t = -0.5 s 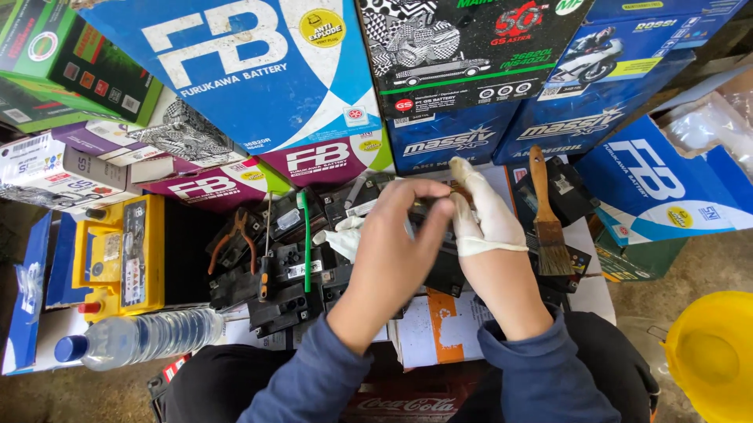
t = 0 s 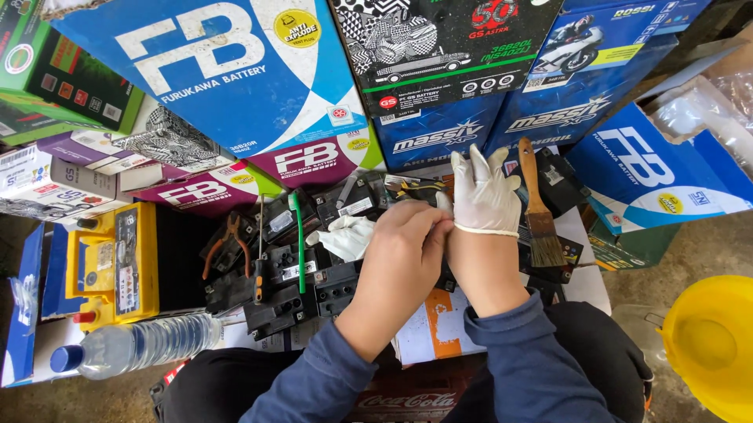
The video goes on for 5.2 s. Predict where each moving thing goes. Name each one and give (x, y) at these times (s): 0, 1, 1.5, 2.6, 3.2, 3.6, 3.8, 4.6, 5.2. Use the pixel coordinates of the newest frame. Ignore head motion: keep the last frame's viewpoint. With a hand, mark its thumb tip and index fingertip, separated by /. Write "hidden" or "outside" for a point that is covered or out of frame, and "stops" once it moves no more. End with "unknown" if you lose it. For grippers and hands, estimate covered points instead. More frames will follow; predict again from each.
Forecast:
white latex glove: (482, 197) (490, 183) (466, 193) (445, 192) (437, 200) (449, 202) (444, 209) (421, 217) (431, 212)
left hand: (445, 220)/(446, 218) (448, 222)/(444, 205) (412, 183)/(424, 188) (407, 183)/(411, 147) (409, 183)/(413, 178) (423, 205)/(423, 181) (417, 201)/(424, 197) (408, 215)/(410, 197) (408, 203)/(394, 168)
right hand: (439, 186)/(454, 152) (450, 200)/(475, 143) (429, 204)/(449, 154) (435, 204)/(441, 181) (436, 213)/(438, 183) (453, 216)/(443, 194) (444, 223)/(431, 200) (437, 235)/(410, 211) (440, 211)/(435, 191)

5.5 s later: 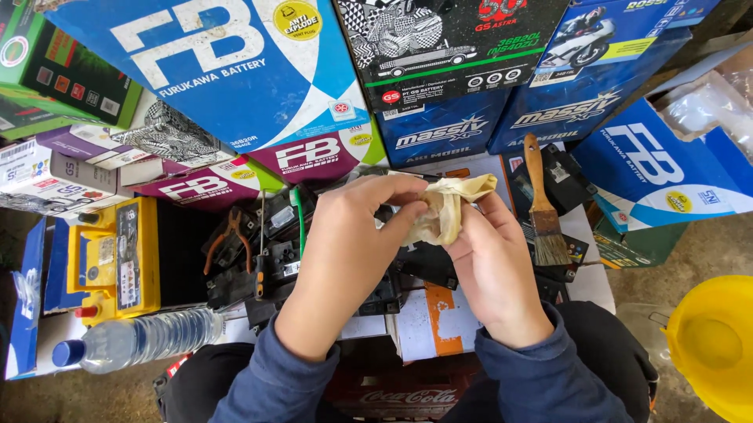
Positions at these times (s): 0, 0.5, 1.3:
white latex glove: (445, 207) (474, 193) (472, 207)
left hand: (415, 211)/(424, 184) (376, 172)/(382, 148) (384, 271)/(382, 207)
right hand: (454, 200)/(445, 184) (507, 189)/(503, 184) (484, 209)/(503, 196)

